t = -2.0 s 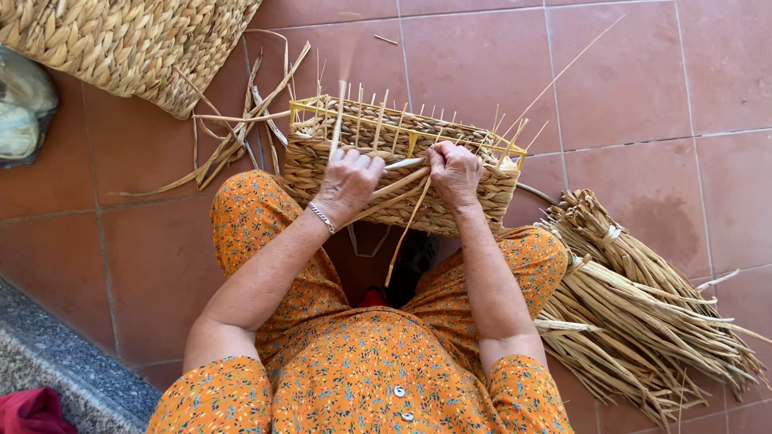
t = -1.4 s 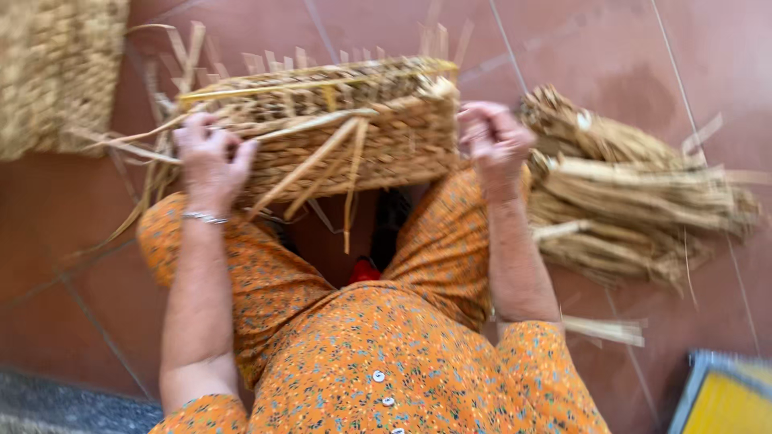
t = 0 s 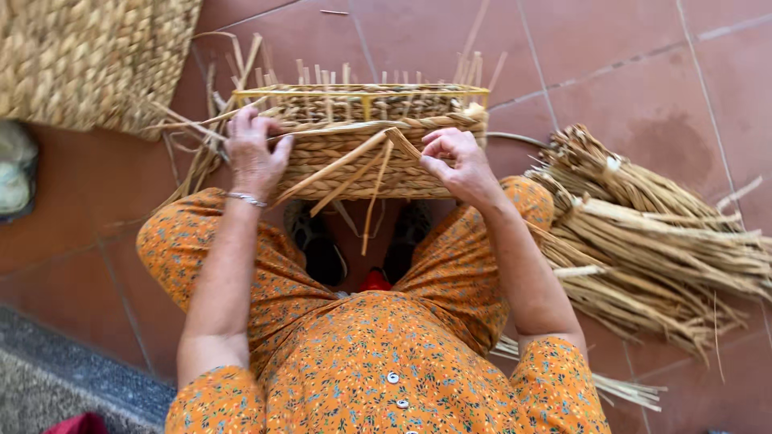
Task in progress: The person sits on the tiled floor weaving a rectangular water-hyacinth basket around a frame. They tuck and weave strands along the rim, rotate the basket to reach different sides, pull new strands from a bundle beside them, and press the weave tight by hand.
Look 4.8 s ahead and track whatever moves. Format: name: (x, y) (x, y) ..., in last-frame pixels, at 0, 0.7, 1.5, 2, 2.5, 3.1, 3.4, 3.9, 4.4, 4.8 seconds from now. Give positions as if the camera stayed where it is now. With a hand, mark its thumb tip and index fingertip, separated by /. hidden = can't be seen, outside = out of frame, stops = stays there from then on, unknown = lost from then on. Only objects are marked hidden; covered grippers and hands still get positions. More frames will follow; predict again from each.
dried water-hyacinth strand: (410, 148) (507, 231) (234, 174) (288, 154) (286, 166) (292, 167) (284, 169) (268, 166) stops
left hand: (289, 138)/(275, 128) (369, 133)/(372, 131) (366, 153)/(365, 149) (380, 147)/(375, 145) (384, 151)/(382, 152) (367, 188)/(365, 174) (367, 192)/(349, 179) (350, 160)/(348, 156) (357, 139)/(361, 133) (363, 127)/(365, 129)
right hand: (428, 159)/(433, 157) (411, 173)/(414, 167) (417, 165)/(419, 155) (399, 149)/(401, 143) (394, 146)/(397, 143) (390, 139)/(380, 133) (389, 146)/(380, 139) (376, 149)/(373, 134) (373, 129)/(376, 117) (372, 120)/(376, 121)

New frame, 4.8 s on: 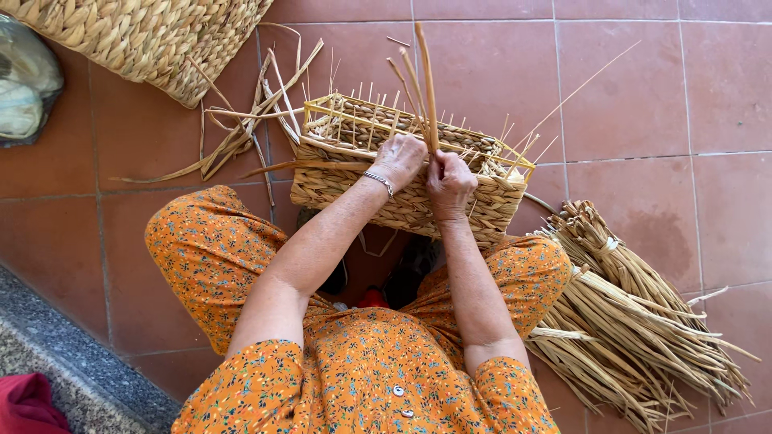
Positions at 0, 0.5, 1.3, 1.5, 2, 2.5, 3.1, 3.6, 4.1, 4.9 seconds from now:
left hand: (416, 152)/(416, 154) (412, 165)/(424, 162) (411, 159)/(411, 163) (409, 150)/(404, 153) (393, 141)/(396, 134) (408, 146)/(403, 144) (393, 164)/(380, 145) (348, 137)/(340, 137) (353, 187)/(336, 162) (336, 115)/(339, 95)
right hand: (433, 151)/(438, 153) (410, 162)/(419, 168) (425, 170)/(428, 156) (435, 169)/(436, 157) (517, 157)/(523, 162) (516, 157)/(518, 173) (518, 156)/(517, 168) (520, 159)/(540, 155) (413, 160)/(406, 144) (413, 158)/(414, 151)

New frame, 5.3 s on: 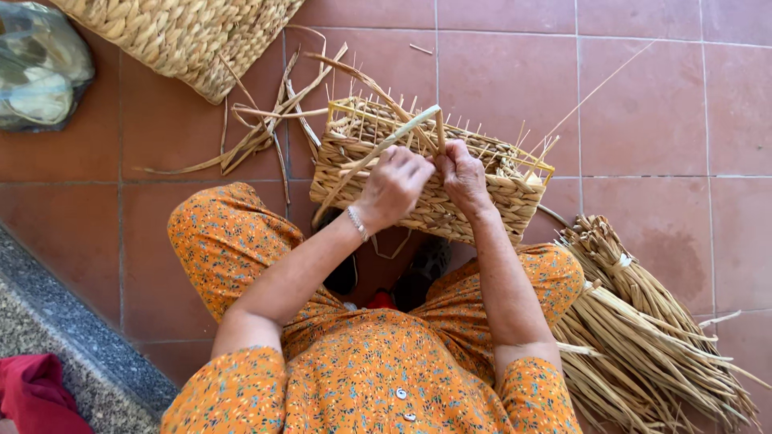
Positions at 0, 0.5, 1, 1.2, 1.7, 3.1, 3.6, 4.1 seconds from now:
left hand: (421, 175)/(427, 171) (432, 140)/(432, 131) (426, 189)/(425, 180) (400, 159)/(398, 130) (364, 175)/(348, 176) (401, 160)/(406, 150) (409, 154)/(404, 158) (376, 148)/(381, 132)
right hand: (440, 156)/(440, 150) (438, 157)/(437, 151) (424, 155)/(426, 149) (425, 162)/(424, 154) (430, 144)/(435, 147) (425, 152)/(423, 149) (420, 151)/(418, 146) (411, 156)/(415, 151)

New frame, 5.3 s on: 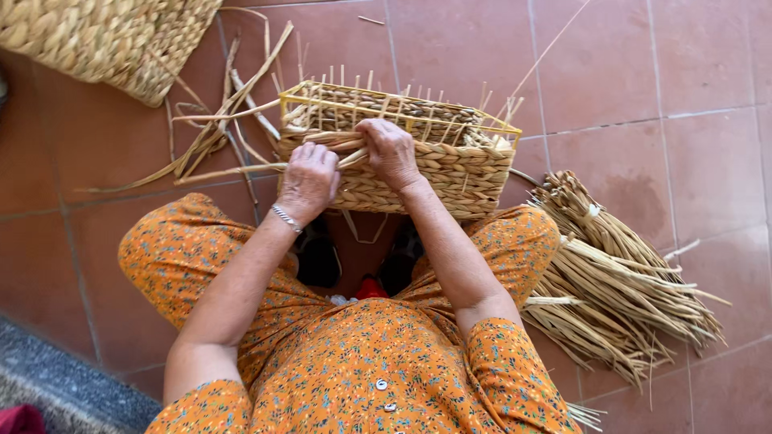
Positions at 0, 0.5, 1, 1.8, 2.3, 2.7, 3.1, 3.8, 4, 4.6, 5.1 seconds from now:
rectangular woven basket with yellow frame: (398, 149) (396, 147) (396, 145) (401, 143) (405, 144) (407, 141) (407, 139) (412, 138) (411, 140) (404, 148) (460, 147)
left hand: (339, 174)/(332, 159) (345, 127)/(344, 114) (354, 112)/(349, 116) (319, 134)/(317, 130) (349, 157)/(329, 152) (352, 165)/(348, 159) (329, 122)/(315, 88) (358, 144)/(358, 134) (338, 132)/(326, 122) (314, 128)/(308, 125) (380, 124)/(371, 124)
right hand: (365, 129)/(361, 126) (362, 137)/(364, 128) (368, 129)/(369, 125) (361, 122)/(366, 122) (361, 120)/(370, 110) (360, 124)/(354, 116) (356, 127)/(357, 118) (353, 125)/(355, 117) (353, 129)/(348, 123) (499, 176)/(512, 162) (538, 163)/(557, 141)

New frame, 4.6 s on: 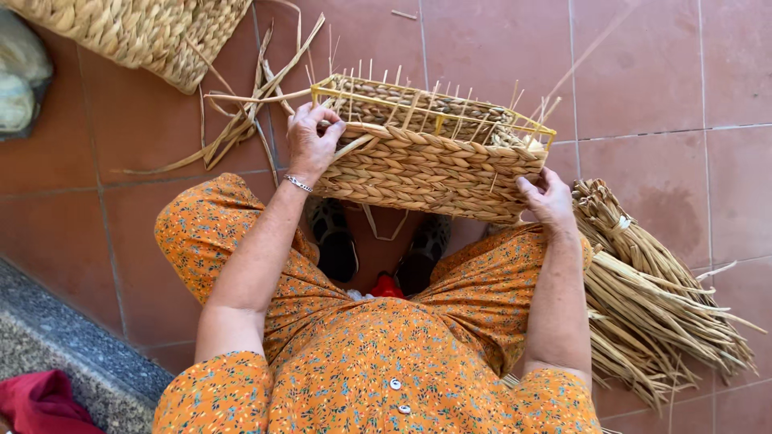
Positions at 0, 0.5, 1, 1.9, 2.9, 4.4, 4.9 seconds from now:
rectangular woven basket with yellow frame: (428, 149) (485, 152) (462, 165) (469, 166) (493, 152) stops
dried water-hyacinth strand: hidden hidden hidden (537, 240) (274, 185) (324, 158) (309, 163)
left hand: (342, 126)/(336, 123) (406, 125)/(397, 124) (378, 149)/(369, 147) (380, 150)/(373, 134) (100, 64)/(83, 45) (407, 175)/(407, 158) (381, 140)/(369, 144)
right hand: (523, 182)/(538, 169) (565, 171)/(587, 150) (569, 230)/(574, 227) (541, 250)/(546, 248) (447, 144)/(447, 126) (435, 131)/(442, 120) (429, 127)/(424, 123)

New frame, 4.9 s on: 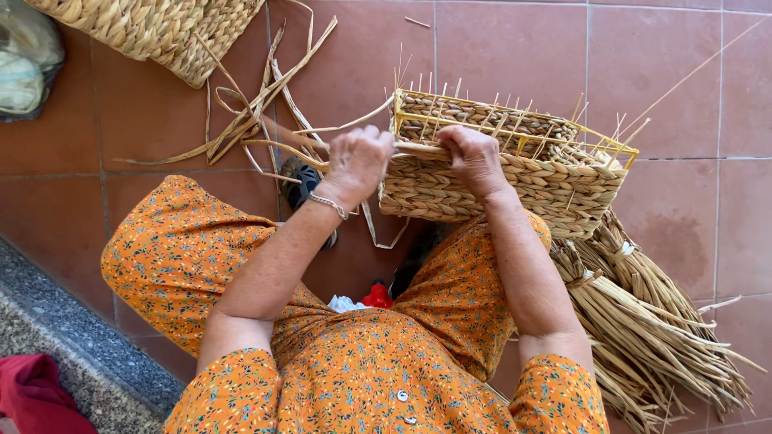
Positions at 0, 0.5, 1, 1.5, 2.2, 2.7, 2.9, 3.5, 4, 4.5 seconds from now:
dried water-hyacinth strand: (320, 163) (329, 168) (326, 182) (329, 202) (326, 226) (324, 226) (329, 227) (349, 229) (323, 222) (313, 110)
left hand: (394, 145)/(382, 148) (421, 160)/(428, 144) (434, 133)/(427, 134) (426, 132)/(427, 138) (418, 131)/(414, 129) (412, 118)/(411, 125) (420, 138)/(423, 143) (391, 152)/(390, 147) (398, 200)/(387, 186) (402, 147)/(406, 136)
right hand: (443, 136)/(439, 131) (444, 140)/(444, 136) (444, 139)/(442, 135) (444, 139)/(443, 133) (441, 134)/(442, 128) (443, 130)/(444, 126) (434, 136)/(434, 136) (436, 131)/(444, 133) (427, 139)/(425, 134) (429, 146)/(428, 136)

